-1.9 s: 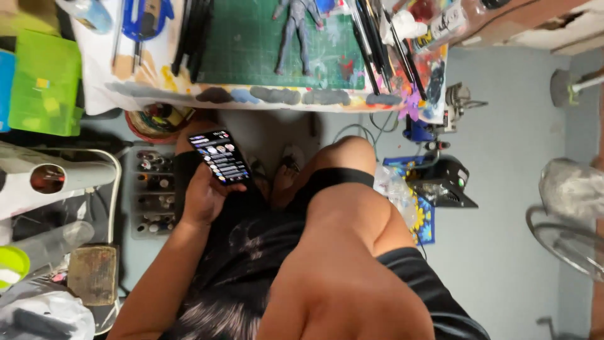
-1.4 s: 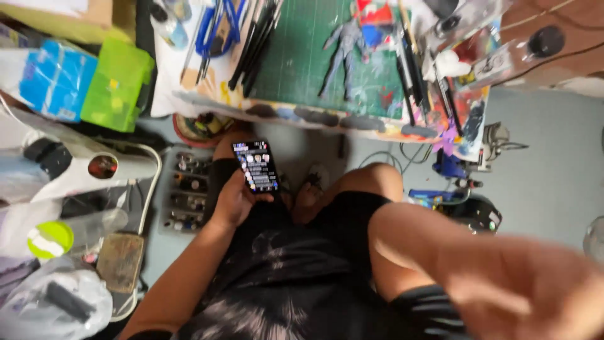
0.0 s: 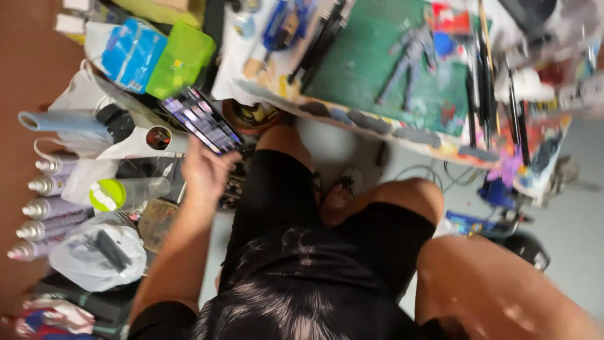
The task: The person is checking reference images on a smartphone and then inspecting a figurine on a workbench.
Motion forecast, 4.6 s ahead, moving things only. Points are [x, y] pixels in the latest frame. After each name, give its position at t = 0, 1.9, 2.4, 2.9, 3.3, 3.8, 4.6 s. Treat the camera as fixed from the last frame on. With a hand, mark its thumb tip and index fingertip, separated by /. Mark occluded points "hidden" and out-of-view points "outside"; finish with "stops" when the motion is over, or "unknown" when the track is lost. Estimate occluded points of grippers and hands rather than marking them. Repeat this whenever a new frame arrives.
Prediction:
black smartphone: [201, 120] outside stops
grey action figurine: [412, 59] [412, 53] [411, 61] [417, 54] [418, 11] [430, 32] [406, 47]
left hand: [196, 134]/[210, 123] outside/[96, 0] [314, 125]/[322, 119] [395, 76]/[394, 76] [401, 44]/[409, 43] [405, 63]/[418, 53] [270, 92]/[271, 69]
right hand: [519, 300]/[469, 293] [403, 84]/[421, 66] [408, 88]/[423, 69] [411, 85]/[421, 81] [443, 68]/[439, 57] [418, 76]/[414, 75] [418, 74]/[417, 76]

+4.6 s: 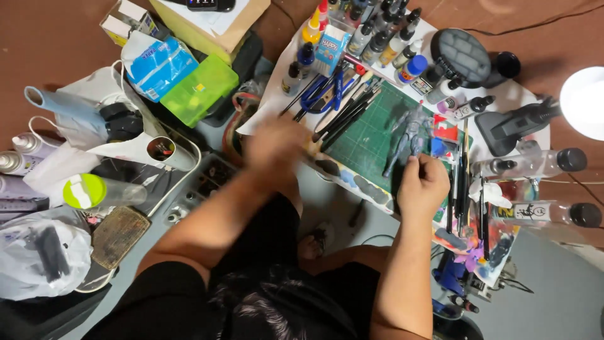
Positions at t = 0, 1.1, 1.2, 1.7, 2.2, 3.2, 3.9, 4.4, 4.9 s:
black smartphone: [202, 3] outside outside outside [192, 35] [435, 116] [431, 119] stops
grey action figurine: [410, 136] [398, 129] [399, 129] [404, 135] [391, 170] stops
left hand: [301, 140]/[306, 122] [208, 3]/outside [208, 5]/outside outside [207, 110]/[183, 89] [410, 119]/[423, 122] [402, 121]/[416, 115] [399, 122]/[412, 113] [398, 121]/[410, 113]
right hand: [415, 158]/[414, 160] [414, 157]/[420, 150] [413, 158]/[420, 150] [413, 159]/[420, 152] [409, 174]/[415, 163] [406, 157]/[446, 124] [413, 154]/[442, 125] [429, 135]/[443, 120] [434, 144]/[443, 123]

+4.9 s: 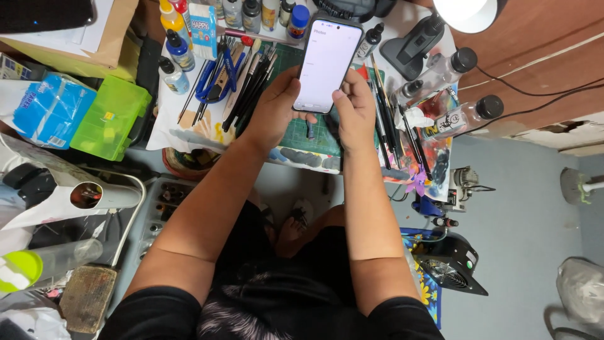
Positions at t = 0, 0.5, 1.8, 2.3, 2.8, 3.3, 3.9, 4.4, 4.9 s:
right hand: [337, 89]/[336, 66] [335, 94]/[335, 71] [319, 108]/[330, 67] [319, 106]/[330, 68] [318, 107]/[330, 68] [318, 106]/[330, 68] [335, 101]/[332, 72] [333, 98]/[332, 73] [329, 98]/[332, 74]

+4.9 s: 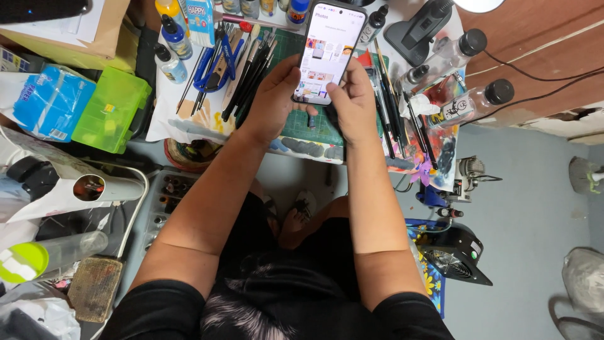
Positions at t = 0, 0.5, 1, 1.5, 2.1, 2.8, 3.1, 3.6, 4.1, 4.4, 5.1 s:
black smartphone: [328, 54] [329, 54] [330, 55] [329, 54] [330, 55] [335, 60] [334, 58] [335, 59] [333, 59] [324, 56] [283, 32]
grey action figurine: [312, 119] [312, 119] [312, 119] [312, 119] [312, 119] [312, 119] [312, 119] [312, 119] [312, 119] [312, 119] [323, 84]
left hand: [300, 72]/[311, 57] [300, 71]/[312, 57] [300, 73]/[311, 58] [299, 72]/[310, 58] [300, 73]/[312, 58] [305, 77]/[316, 63] [303, 76]/[314, 61] [305, 77]/[315, 62] [305, 75]/[315, 61] [298, 68]/[311, 55] [266, 56]/[274, 38]
right hand: [331, 84]/[333, 59] [333, 85]/[333, 60] [336, 80]/[334, 62] [328, 88]/[334, 60] [330, 86]/[334, 61] [339, 79]/[338, 70] [337, 81]/[337, 68] [339, 80]/[338, 69] [344, 78]/[338, 73] [362, 74]/[342, 64] [329, 94]/[338, 100]

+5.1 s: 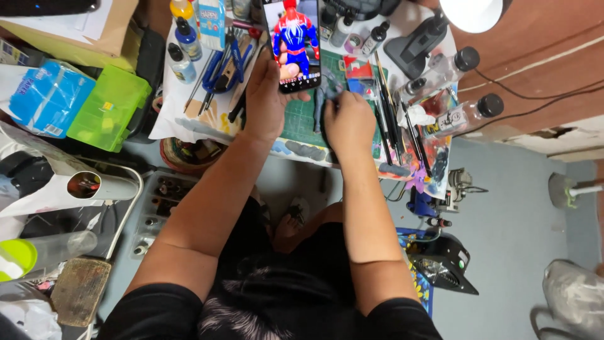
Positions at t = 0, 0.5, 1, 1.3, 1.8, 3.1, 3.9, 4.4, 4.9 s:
black smartphone: [293, 42] [300, 43] [304, 44] [307, 45] [309, 51] [313, 54] stops
grey action figurine: [329, 93] [378, 106] [375, 110] [369, 99] [368, 85] stops
left hand: [276, 64]/[284, 47] [279, 65]/[290, 50] [282, 67]/[289, 53] [285, 67]/[295, 54] [287, 67]/[298, 53] stops
right hand: [332, 103]/[340, 109] [366, 124]/[357, 114] [363, 130]/[354, 113] [364, 112]/[352, 98] [354, 104]/[346, 92] stops

